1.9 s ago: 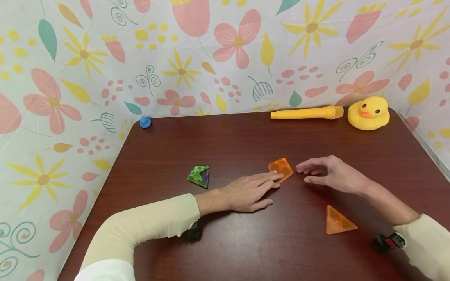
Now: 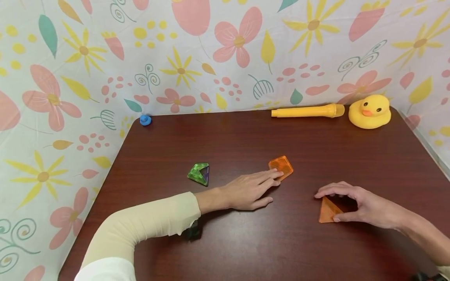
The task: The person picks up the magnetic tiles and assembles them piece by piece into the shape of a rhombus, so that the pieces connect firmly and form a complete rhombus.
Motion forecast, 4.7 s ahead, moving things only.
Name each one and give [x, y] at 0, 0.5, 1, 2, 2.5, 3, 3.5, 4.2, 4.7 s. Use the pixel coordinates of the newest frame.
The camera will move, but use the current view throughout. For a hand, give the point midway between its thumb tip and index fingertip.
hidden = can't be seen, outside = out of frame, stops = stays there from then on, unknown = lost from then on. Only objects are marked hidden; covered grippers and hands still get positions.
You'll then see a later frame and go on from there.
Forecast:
orange triangular magnetic tile: [328, 212] [327, 208] [324, 204] [322, 197] [322, 195] [321, 193] [315, 188] [296, 183] [286, 180]
right hand: [331, 208] [333, 204] [330, 201] [328, 195] [329, 193] [328, 190] [327, 187] [309, 181] [301, 178]

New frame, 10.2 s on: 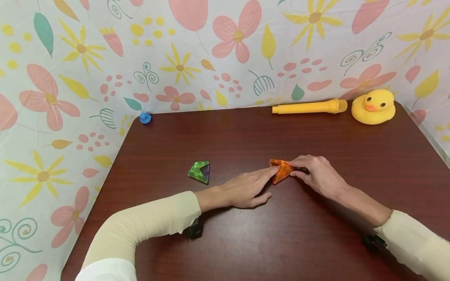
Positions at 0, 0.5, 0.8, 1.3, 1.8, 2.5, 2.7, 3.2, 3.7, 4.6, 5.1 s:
left hand: [283, 181] [282, 181] [282, 181] [284, 177] [287, 175] [290, 174] [289, 175] [274, 171] [257, 160] [208, 165] [208, 171]
right hand: [295, 169] [294, 171] [294, 171] [294, 170] [294, 170] [294, 170] [294, 170] [289, 171] stops

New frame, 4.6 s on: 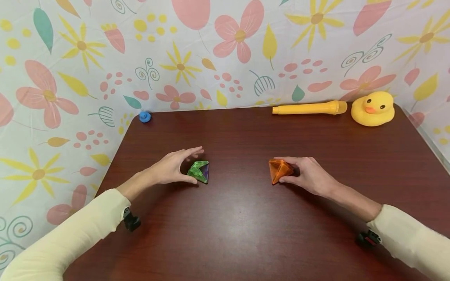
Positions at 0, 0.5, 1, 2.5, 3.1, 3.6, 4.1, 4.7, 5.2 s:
orange triangular magnetic tile: [282, 171] [282, 171] [280, 171] [267, 173] [262, 174] stops
joined orange magnetic tiles: [276, 166] [276, 167] [274, 167] [262, 168] stops
green and purple magnetic tile pyramid: [200, 171] [199, 171] [207, 171] [239, 173] [244, 173] stops
left hand: [208, 165] [207, 171] [216, 171] [247, 172] [252, 173] [247, 173] stops
right hand: [285, 170] [286, 170] [285, 170] [272, 171] [268, 172] [276, 172] stops

